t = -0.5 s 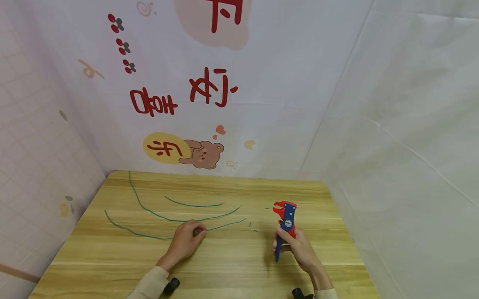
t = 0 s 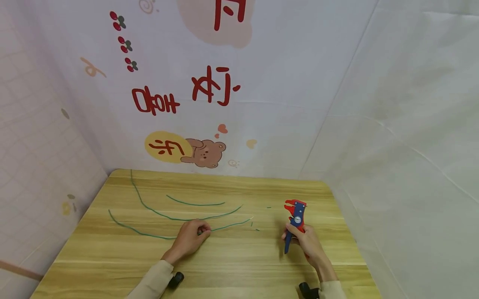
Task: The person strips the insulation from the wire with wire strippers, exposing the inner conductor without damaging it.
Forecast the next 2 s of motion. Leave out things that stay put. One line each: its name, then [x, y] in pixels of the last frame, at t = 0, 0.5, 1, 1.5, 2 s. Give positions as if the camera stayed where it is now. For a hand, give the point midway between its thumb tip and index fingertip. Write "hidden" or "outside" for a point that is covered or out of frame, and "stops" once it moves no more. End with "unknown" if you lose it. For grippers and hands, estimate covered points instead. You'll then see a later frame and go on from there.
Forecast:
right hand: [286, 229] [291, 227] [294, 227] [299, 226] [306, 221]

